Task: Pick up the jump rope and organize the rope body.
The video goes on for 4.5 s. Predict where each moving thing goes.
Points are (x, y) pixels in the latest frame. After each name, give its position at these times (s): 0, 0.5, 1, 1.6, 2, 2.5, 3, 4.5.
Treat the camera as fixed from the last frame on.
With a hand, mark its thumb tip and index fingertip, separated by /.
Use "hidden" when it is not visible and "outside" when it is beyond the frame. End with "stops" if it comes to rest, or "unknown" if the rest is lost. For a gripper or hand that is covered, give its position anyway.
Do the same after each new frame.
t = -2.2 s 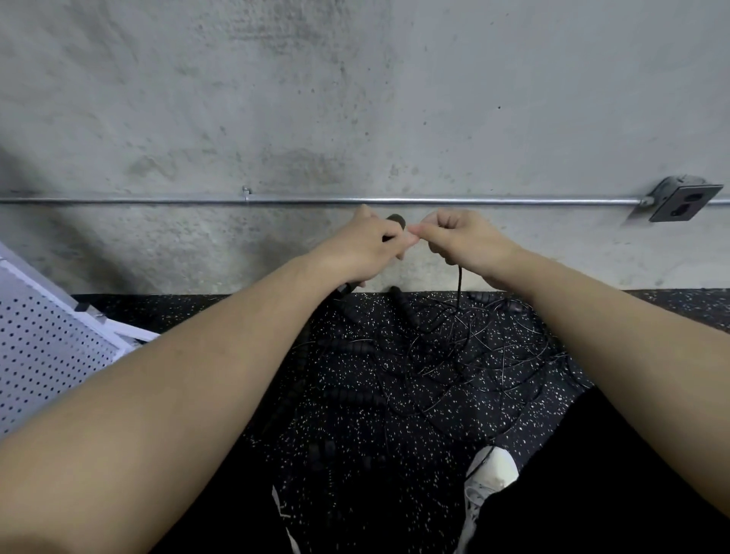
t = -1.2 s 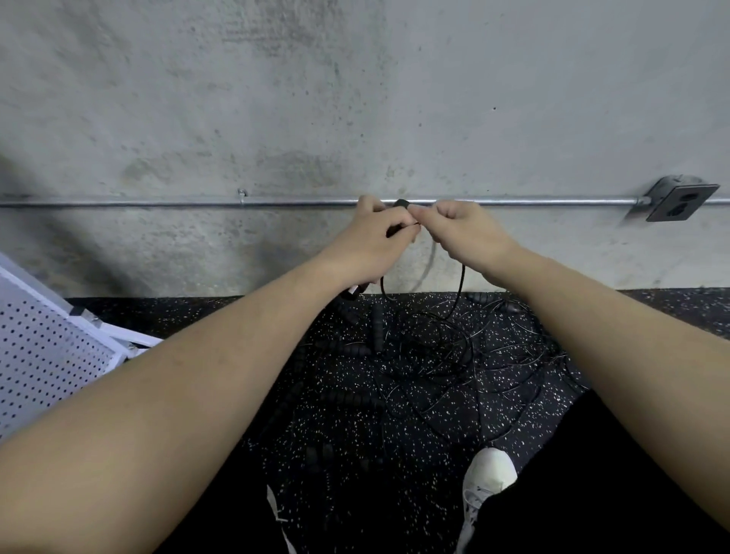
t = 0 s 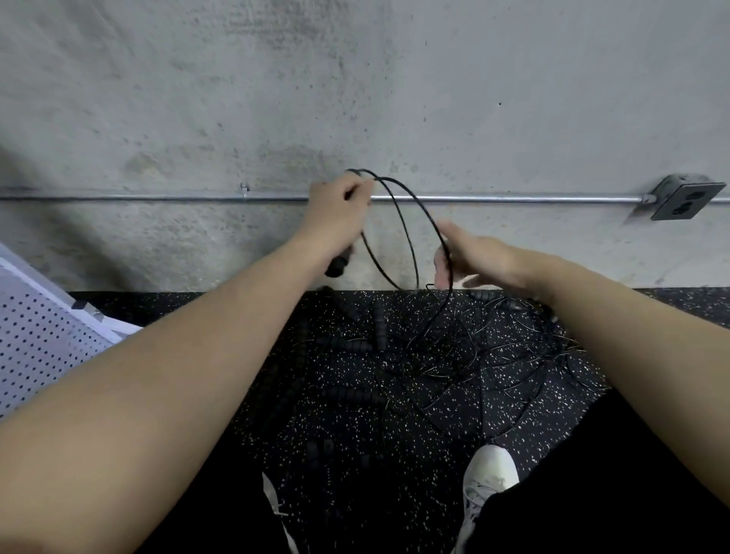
black jump rope with foam handles: (348, 228) (395, 232) (338, 230) (384, 230) (339, 238) (386, 226) (351, 229) (382, 227)
left hand: (368, 180)/(373, 202) (429, 221)/(421, 242) (372, 191)/(368, 212) (410, 199)/(402, 231) (383, 213)/(378, 220) (414, 210)/(402, 235) (391, 215)/(378, 220) (409, 217)/(401, 240)
right hand: (437, 221)/(438, 277) (424, 203)/(443, 229) (448, 241)/(466, 274) (440, 186)/(438, 241) (459, 205)/(480, 223) (435, 190)/(437, 238) (446, 220)/(474, 231) (431, 208)/(438, 244)

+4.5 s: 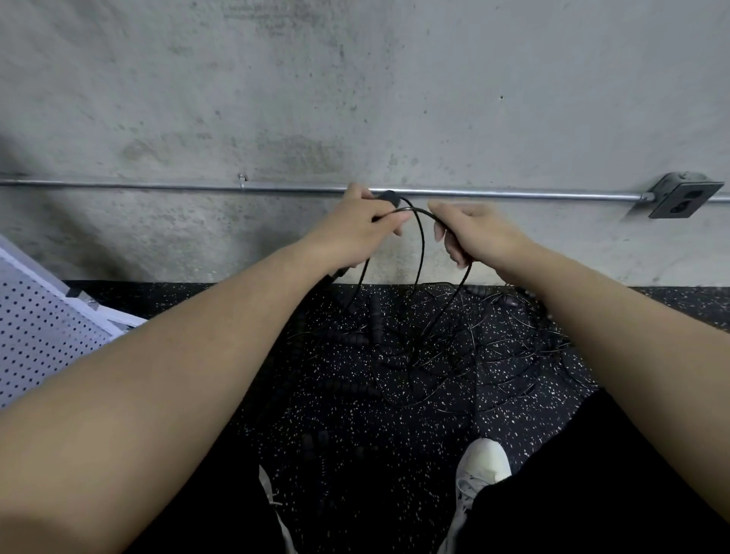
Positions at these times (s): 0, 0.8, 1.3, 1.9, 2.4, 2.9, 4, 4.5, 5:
black jump rope with foam handles: (380, 219) (397, 219) (380, 229) (423, 223) (430, 229) (449, 234) (459, 241) (441, 240) (460, 231)
left hand: (407, 209)/(399, 232) (427, 207)/(410, 234) (418, 234)/(409, 218) (452, 215)/(444, 227) (464, 237)/(452, 237) (473, 241)/(468, 241) (488, 242)/(471, 257) (471, 243)/(463, 237) (489, 216)/(481, 241)
right hand: (430, 201)/(436, 237) (445, 190)/(447, 247) (469, 212)/(503, 229) (466, 206)/(464, 235) (477, 212)/(512, 238) (471, 220)/(503, 243) (481, 227)/(493, 233) (513, 242)/(549, 271) (549, 222)/(531, 267)

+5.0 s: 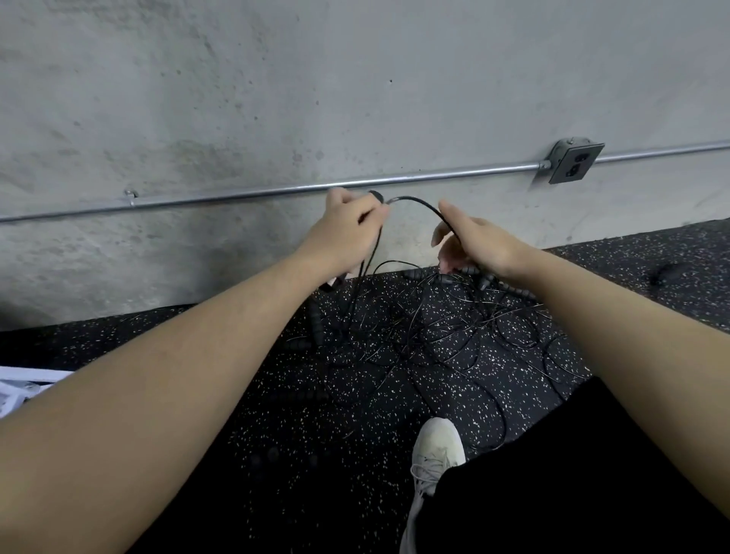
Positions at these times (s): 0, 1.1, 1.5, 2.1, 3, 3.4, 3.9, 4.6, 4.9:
black jump rope with foam handles: (360, 223) (375, 243) (386, 259) (357, 236) (402, 246) (363, 223) (401, 254) (362, 255) (306, 229)
left hand: (384, 204)/(380, 231) (403, 216)/(389, 209) (427, 239)/(413, 226) (384, 206)/(369, 199) (443, 232)/(432, 209) (389, 202)/(370, 178) (439, 241)/(422, 211) (406, 232)/(392, 211) (340, 189)/(321, 170)
right hand: (442, 202)/(436, 249) (442, 227)/(440, 273) (443, 229)/(466, 257) (471, 216)/(477, 260) (444, 211)/(471, 239) (455, 235)/(461, 270) (449, 190)/(466, 210) (430, 154)/(399, 179) (356, 220)/(335, 252)

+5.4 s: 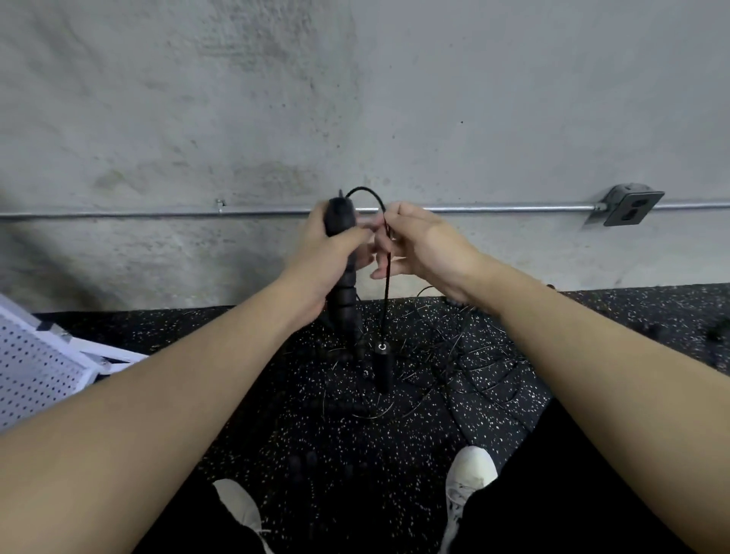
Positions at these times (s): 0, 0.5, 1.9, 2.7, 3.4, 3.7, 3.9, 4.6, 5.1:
black jump rope with foam handles: (343, 268) (350, 300) (350, 299) (370, 279) (338, 266) (355, 256) (327, 207) (309, 195) (302, 194)
left hand: (376, 232)/(361, 214) (386, 278)/(375, 254) (366, 276)/(360, 231) (382, 287)/(386, 297) (329, 257)/(352, 277) (342, 246)/(360, 254) (317, 209)/(323, 203) (332, 214)/(329, 216) (316, 197)/(329, 218)
right hand: (383, 215)/(371, 226) (398, 195)/(384, 199) (332, 221)/(334, 242) (389, 219)/(396, 221) (373, 206)/(407, 239) (387, 191)/(422, 224) (401, 186)/(397, 214) (328, 236)/(335, 256) (351, 244)/(372, 269)

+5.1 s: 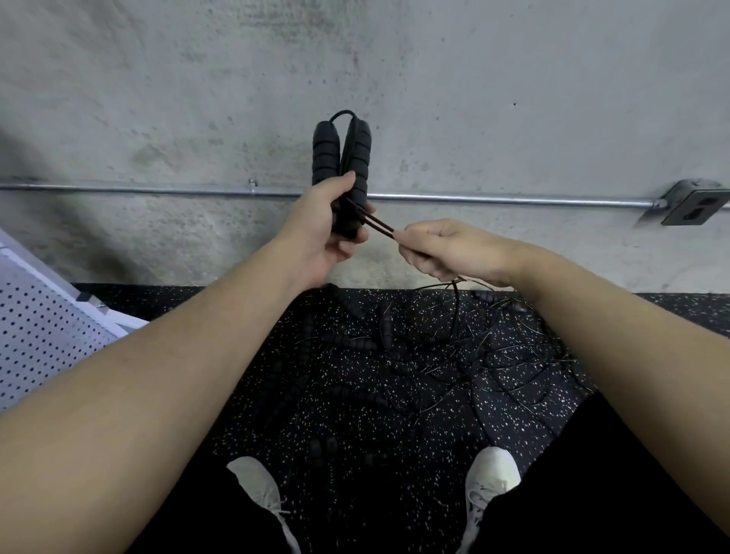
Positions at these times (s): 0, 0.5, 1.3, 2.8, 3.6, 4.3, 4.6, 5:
black jump rope with foam handles: (343, 177) (382, 193) (410, 303) (392, 173) (425, 241) (417, 313) (372, 270) (382, 223)
left hand: (358, 181)/(369, 204) (375, 218)/(394, 220) (387, 330)/(384, 288) (367, 177)/(380, 201) (398, 238)/(410, 266) (414, 295)/(399, 280) (394, 264)/(393, 263) (396, 250)/(402, 239)
right hand: (392, 233)/(413, 262) (417, 250)/(447, 260) (385, 264)/(415, 270) (377, 200)/(384, 240) (426, 254)/(434, 246) (383, 264)/(401, 264) (380, 250)/(373, 262) (397, 229)/(413, 255)

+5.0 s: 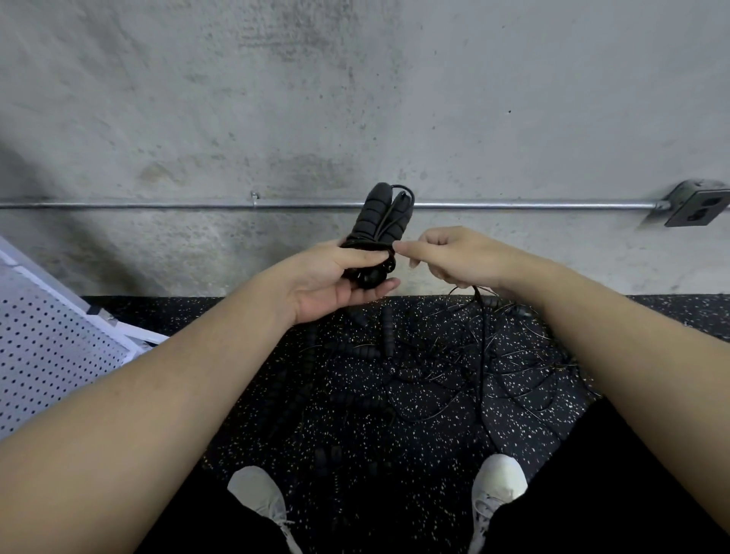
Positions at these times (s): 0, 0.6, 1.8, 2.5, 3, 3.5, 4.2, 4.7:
black jump rope with foam handles: (378, 234) (396, 211) (408, 248) (411, 314) (383, 274) (393, 241) (365, 219) (389, 241)
left hand: (391, 261)/(398, 249) (386, 213)/(388, 225) (390, 240)/(394, 257) (406, 308)/(407, 269) (388, 263)/(383, 255) (397, 243)/(400, 244) (353, 218)/(367, 232) (373, 235)/(388, 253)
right hand: (392, 240)/(410, 264) (392, 232)/(388, 238) (420, 267)/(435, 278) (395, 279)/(418, 283) (391, 248)/(397, 275) (398, 233)/(408, 258) (404, 248)/(413, 274) (410, 272)/(443, 287)

